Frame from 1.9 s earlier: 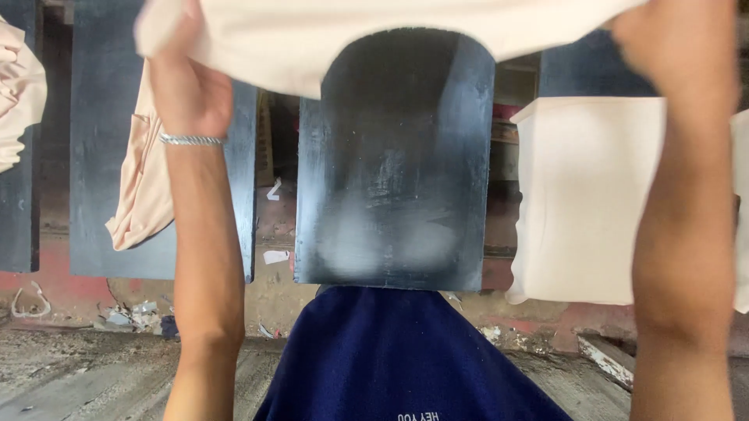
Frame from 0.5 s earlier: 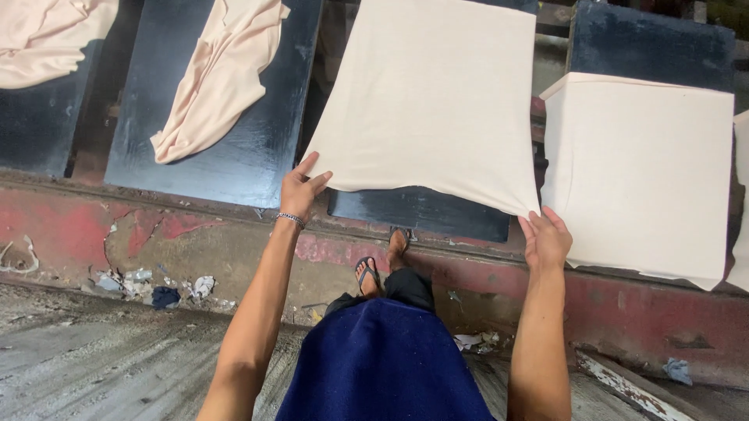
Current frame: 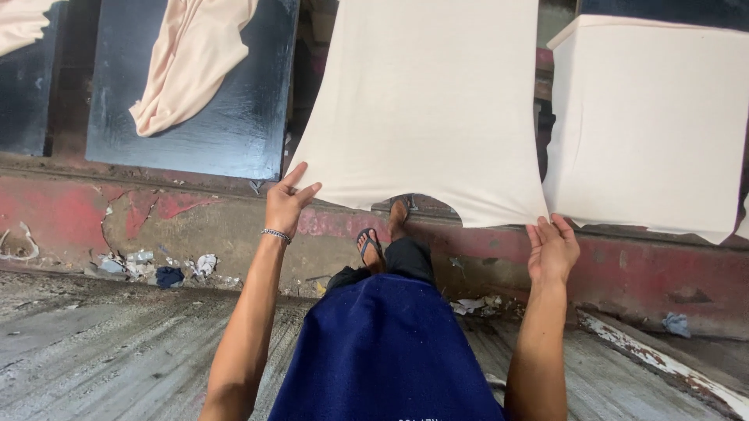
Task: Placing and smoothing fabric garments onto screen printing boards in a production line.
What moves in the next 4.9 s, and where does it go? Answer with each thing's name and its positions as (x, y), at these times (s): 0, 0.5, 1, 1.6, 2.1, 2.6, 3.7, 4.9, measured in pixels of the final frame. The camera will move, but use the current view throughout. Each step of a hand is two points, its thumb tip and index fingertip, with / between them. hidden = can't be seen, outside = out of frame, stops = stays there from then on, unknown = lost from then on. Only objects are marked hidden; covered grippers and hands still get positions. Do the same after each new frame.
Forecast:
cream fabric shirt panel: (427, 105) (431, 89) (429, 89) (433, 60) (437, 75) (431, 87) stops
cream fabric shirt panel: (193, 64) (193, 64) (193, 64) (193, 64) (193, 64) (193, 64) (193, 64) (173, 39)
left hand: (320, 187)/(304, 165) (326, 176)/(312, 164) (343, 14)/(353, 29) outside outside (419, 147)/(420, 108) (279, 127)/(261, 100) (77, 77)/(108, 82)
right hand: (541, 221)/(553, 217) (524, 194)/(526, 199) (538, 30)/(523, 46) outside/(553, 6) outside (457, 105)/(487, 91) (426, 164)/(464, 155) (170, 103)/(173, 117)

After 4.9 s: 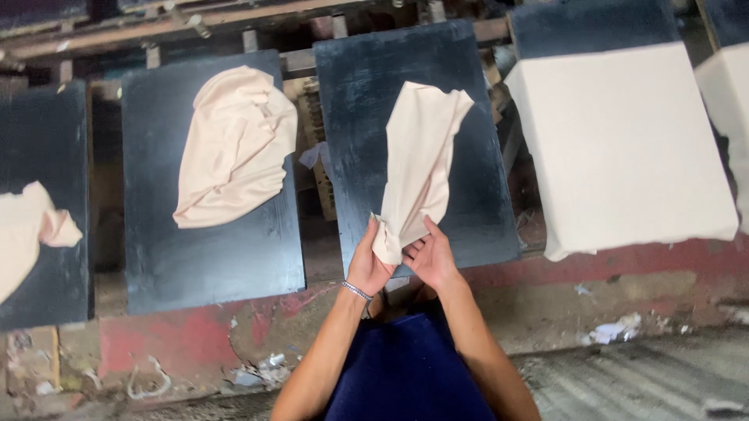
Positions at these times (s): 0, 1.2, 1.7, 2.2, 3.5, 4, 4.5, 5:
cream fabric shirt panel: (419, 164) (427, 127) (398, 41) (400, 108) (420, 174) (426, 192) (425, 190) (424, 186)
left hand: (378, 216)/(396, 214) (296, 57)/(310, 52) (312, 50)/(303, 47) (333, 180)/(314, 169) (341, 289)/(325, 277) (329, 139)/(338, 150) (307, 109)/(302, 110) (324, 166)/(325, 179)
right hand: (424, 216)/(405, 226) outside (582, 3)/(567, 7) (519, 156)/(526, 166) (532, 264)/(538, 267) (504, 120)/(487, 132) (516, 80)/(520, 86) (499, 150)/(489, 164)

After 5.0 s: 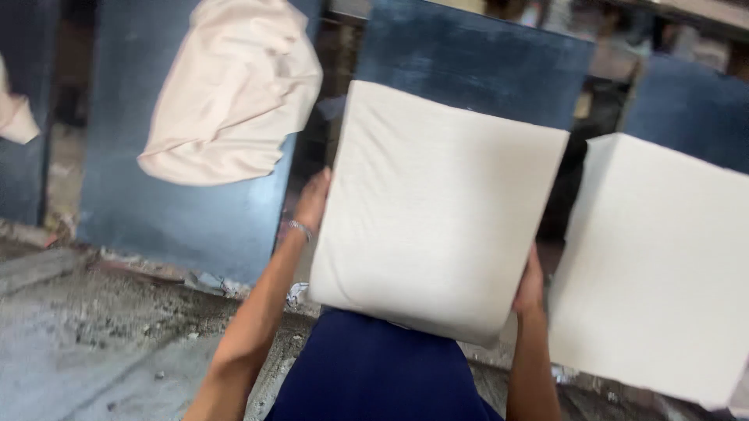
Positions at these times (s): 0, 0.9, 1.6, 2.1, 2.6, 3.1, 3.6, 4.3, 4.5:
cream fabric shirt panel: (234, 96) (234, 96) (234, 96) (234, 96) (234, 96) (235, 98) (206, 146) (189, 189) (170, 195)
left hand: (330, 160)/(330, 166) (298, 249)/(293, 259) (399, 225)/(392, 195) (410, 175)/(402, 136) (196, 131)/(165, 94) (173, 173)/(173, 169) (126, 216)/(152, 210) (84, 187)/(120, 192) (45, 183)/(93, 186)
right hand: (531, 234)/(513, 231) (527, 324)/(517, 332) (447, 241)/(486, 230) (369, 275)/(407, 254) (265, 266)/(308, 259) (169, 226)/(178, 218) (187, 222)/(192, 214) (187, 287)/(201, 276) (174, 310)/(197, 294)

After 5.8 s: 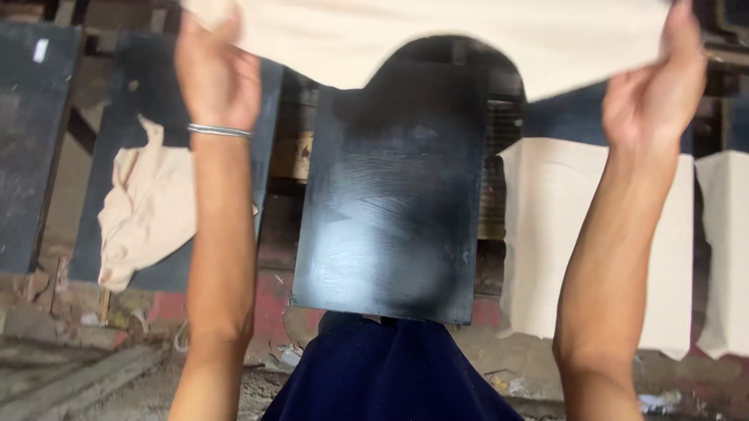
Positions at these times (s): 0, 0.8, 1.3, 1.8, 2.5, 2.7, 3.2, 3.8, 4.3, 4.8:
cream fabric shirt panel: (439, 23) (394, 183) (387, 238) (391, 235) (396, 196) (396, 178) (398, 197) (391, 221) (391, 239) (387, 214)
left hand: (242, 12)/outside (290, 248)/(275, 230) (277, 304)/(265, 284) (284, 309)/(274, 293) (309, 118)/(310, 132) (293, 105)/(294, 106) (313, 113)/(304, 108) (317, 330)/(308, 298) (296, 313)/(292, 314) (194, 311)/(199, 301)
right hand: (682, 2)/outside (502, 273)/(493, 274) (502, 330)/(494, 338) (481, 324)/(482, 327) (505, 143)/(504, 143) (515, 124)/(514, 126) (509, 127)/(508, 129) (290, 268)/(306, 237) (341, 275)/(372, 253) (406, 242)/(446, 238)

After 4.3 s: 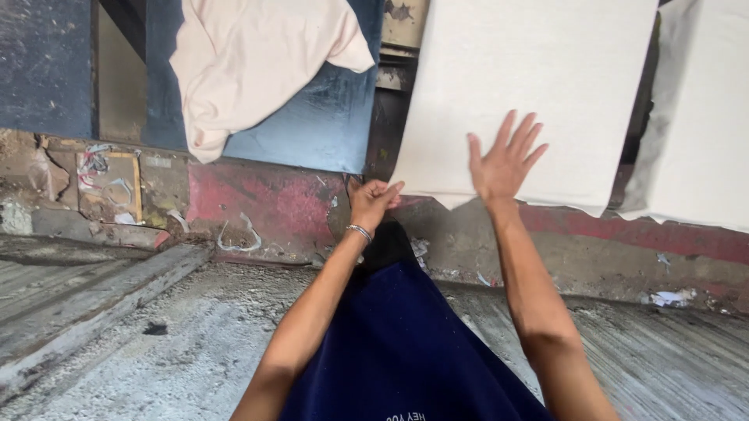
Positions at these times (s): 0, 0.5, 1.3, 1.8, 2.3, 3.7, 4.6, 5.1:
cream fabric shirt panel: (521, 99) (521, 82) stops
cream fabric shirt panel: (258, 61) (258, 61) (161, 25) outside outside (235, 31) (245, 35) (256, 17)
left hand: (400, 186)/(393, 189) (308, 174)/(314, 161) (48, 49)/(92, 37) outside unknown
right hand: (468, 138)/(511, 110) (560, 95)/(600, 93) (174, 72)/(153, 56) outside outside (393, 151)/(398, 162) (373, 153)/(377, 161) outside

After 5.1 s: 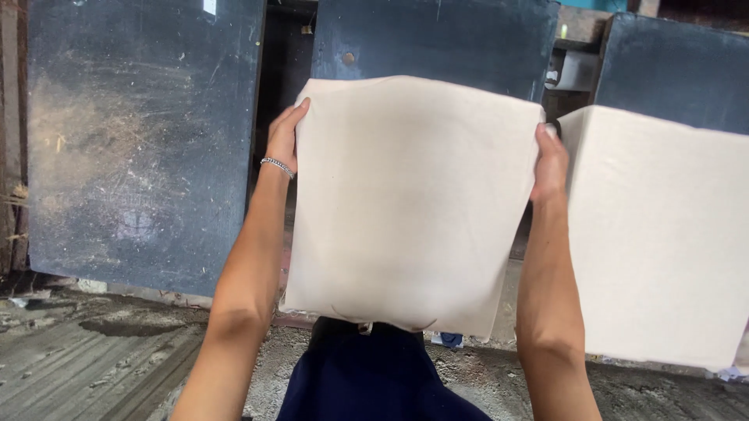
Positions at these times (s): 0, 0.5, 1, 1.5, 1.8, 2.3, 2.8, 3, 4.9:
cream fabric shirt panel: (410, 205) (409, 194) (413, 197) (393, 210) stops
left hand: (310, 101)/(313, 108) (280, 81)/(274, 92) (308, 95)/(285, 71) (317, 336)/(314, 299) (276, 356)/(282, 325) (262, 336)/(270, 312) (272, 319)/(280, 297) (278, 319)/(286, 299) (12, 155)/(24, 148)
right hand: (539, 123)/(535, 123) (561, 102)/(560, 113) (510, 131)/(547, 108) (284, 245)/(308, 207) (321, 229)/(359, 201) (319, 235)/(349, 218) (318, 237)/(344, 222) (319, 239)/(345, 223) (47, 190)/(86, 212)

